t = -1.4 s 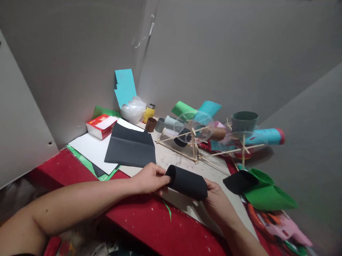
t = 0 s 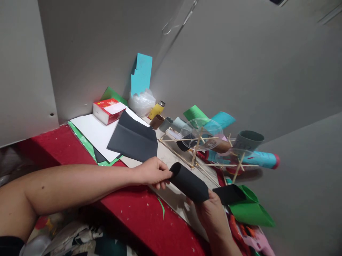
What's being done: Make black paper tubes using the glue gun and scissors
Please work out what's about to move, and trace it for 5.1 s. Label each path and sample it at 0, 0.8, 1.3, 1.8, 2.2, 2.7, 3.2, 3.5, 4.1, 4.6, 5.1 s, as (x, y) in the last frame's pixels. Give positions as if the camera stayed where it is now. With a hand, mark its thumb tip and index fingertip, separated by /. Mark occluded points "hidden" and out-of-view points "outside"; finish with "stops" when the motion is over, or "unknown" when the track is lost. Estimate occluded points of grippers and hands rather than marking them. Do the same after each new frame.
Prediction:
black paper tube: (189, 183) (179, 173) (178, 174) (184, 180) (182, 178) (185, 171) (188, 174) (189, 173) (191, 176) (187, 172) (180, 168)
left hand: (170, 176)/(168, 183) (172, 180)/(171, 179) (179, 181)/(172, 181) (177, 180)/(173, 183) (176, 178)/(171, 177) (177, 176)/(172, 173) (173, 178)/(171, 176) (174, 179)/(171, 179) (178, 176)/(176, 177) (185, 176)/(178, 172) (175, 172)/(168, 177)
right hand: (188, 190)/(192, 198) (234, 199)/(210, 201) (230, 195)/(207, 209) (205, 197)/(205, 209) (199, 193)/(201, 202) (211, 186)/(195, 181) (208, 199)/(199, 187) (205, 197)/(204, 171) (220, 187)/(203, 180) (204, 191)/(196, 165) (224, 186)/(208, 182)

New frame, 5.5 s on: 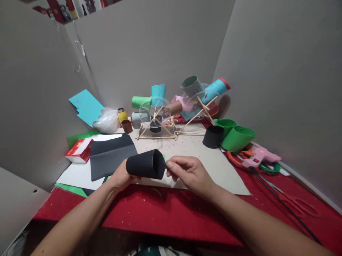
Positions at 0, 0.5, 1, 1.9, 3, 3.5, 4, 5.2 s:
black paper tube: (145, 164) (147, 165) (159, 167) (149, 159) (151, 164) (152, 164) (151, 166) (152, 163)
left hand: (143, 170)/(142, 174) (141, 172)/(142, 175) (136, 156)/(137, 164) (143, 166)/(142, 176) (142, 162)/(140, 176) (145, 167)/(145, 175) (145, 168)/(144, 175) (147, 171)/(152, 165)
right hand: (166, 163)/(170, 177) (164, 164)/(169, 175) (178, 161)/(168, 159) (168, 153)/(165, 153) (161, 162)/(168, 171) stops

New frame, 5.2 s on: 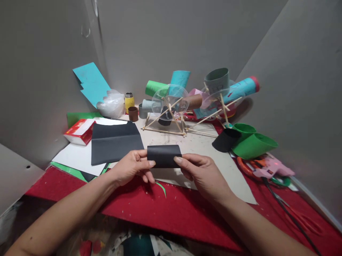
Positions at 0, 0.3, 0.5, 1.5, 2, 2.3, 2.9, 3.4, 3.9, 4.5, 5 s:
black paper tube: (164, 156) (163, 157) (163, 157) (163, 157) (163, 156) (161, 157) (160, 157) (159, 157) (158, 154) (159, 158) (156, 152)
left hand: (158, 164)/(162, 158) (156, 159)/(159, 160) (150, 149)/(151, 160) (159, 162)/(159, 166) (158, 157)/(161, 165) (160, 158)/(162, 163) (160, 159)/(160, 167) (158, 157)/(155, 166) (150, 154)/(150, 163) (150, 156)/(152, 166) (153, 157)/(153, 173)
right hand: (174, 158)/(178, 168) (174, 159)/(178, 170) (173, 160)/(179, 171) (173, 158)/(178, 171) (172, 158)/(177, 171) (171, 160)/(176, 172) (169, 161)/(174, 172) (172, 161)/(174, 173) (189, 159)/(182, 162) (189, 163)/(180, 163) (184, 156)/(176, 155)

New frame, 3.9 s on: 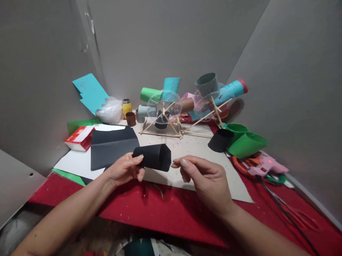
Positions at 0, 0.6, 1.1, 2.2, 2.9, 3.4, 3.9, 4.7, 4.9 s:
black paper tube: (152, 157) (153, 161) (151, 155) (161, 155) (159, 155) (162, 155) (177, 152) (168, 149) (158, 158)
left hand: (144, 157)/(146, 166) (144, 159)/(147, 169) (148, 160)/(148, 175) (148, 156)/(149, 163) (148, 158)/(147, 163) (141, 154)/(145, 156) (135, 151)/(141, 154) (137, 154)/(143, 155) (139, 156)/(144, 153)
right hand: (180, 160)/(174, 164) (179, 164)/(172, 165) (175, 158)/(169, 157) (166, 161)/(176, 174) (166, 161)/(174, 174) (171, 158)/(176, 168) (187, 157)/(192, 162) (178, 152)/(185, 158) (169, 161)/(175, 169)

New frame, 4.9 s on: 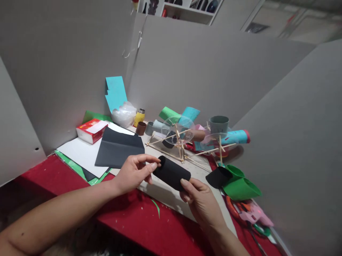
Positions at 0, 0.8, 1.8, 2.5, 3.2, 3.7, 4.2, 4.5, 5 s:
black paper tube: (172, 173) (169, 176) (167, 176) (165, 170) (167, 169) (167, 170) stops
left hand: (159, 165)/(161, 164) (166, 173)/(161, 182) (161, 168)/(161, 176) (158, 164)/(163, 170) (162, 165)/(165, 174) (163, 167)/(166, 176) (166, 168)/(163, 179) (169, 178)/(167, 182) (168, 175)/(166, 182)
right hand: (181, 179)/(183, 189) (177, 180)/(181, 194) (175, 182)/(179, 195) (178, 184)/(183, 173) (181, 188)/(179, 187) (180, 180)/(179, 184) (180, 179)/(180, 184) (180, 181)/(181, 185) (180, 180)/(176, 183)

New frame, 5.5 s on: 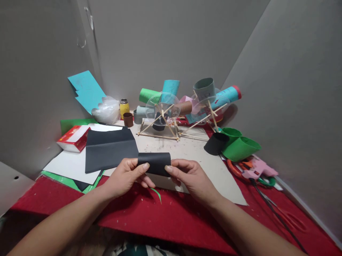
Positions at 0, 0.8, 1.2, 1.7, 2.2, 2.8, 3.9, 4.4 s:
black paper tube: (154, 164) (151, 161) (147, 153) (143, 144) (152, 153) (156, 161) (163, 158) (163, 160)
left hand: (153, 165)/(152, 174) (150, 160)/(150, 166) (140, 153)/(137, 156) (135, 147)/(133, 147) (148, 155)/(149, 152) (153, 163)/(155, 160) (158, 157)/(157, 165) (157, 158)/(153, 169)
right hand: (165, 167)/(170, 177) (166, 163)/(169, 174) (171, 155)/(171, 164) (175, 147)/(174, 149) (173, 158)/(168, 154) (171, 165)/(167, 167) (169, 156)/(173, 169) (170, 158)/(177, 171)

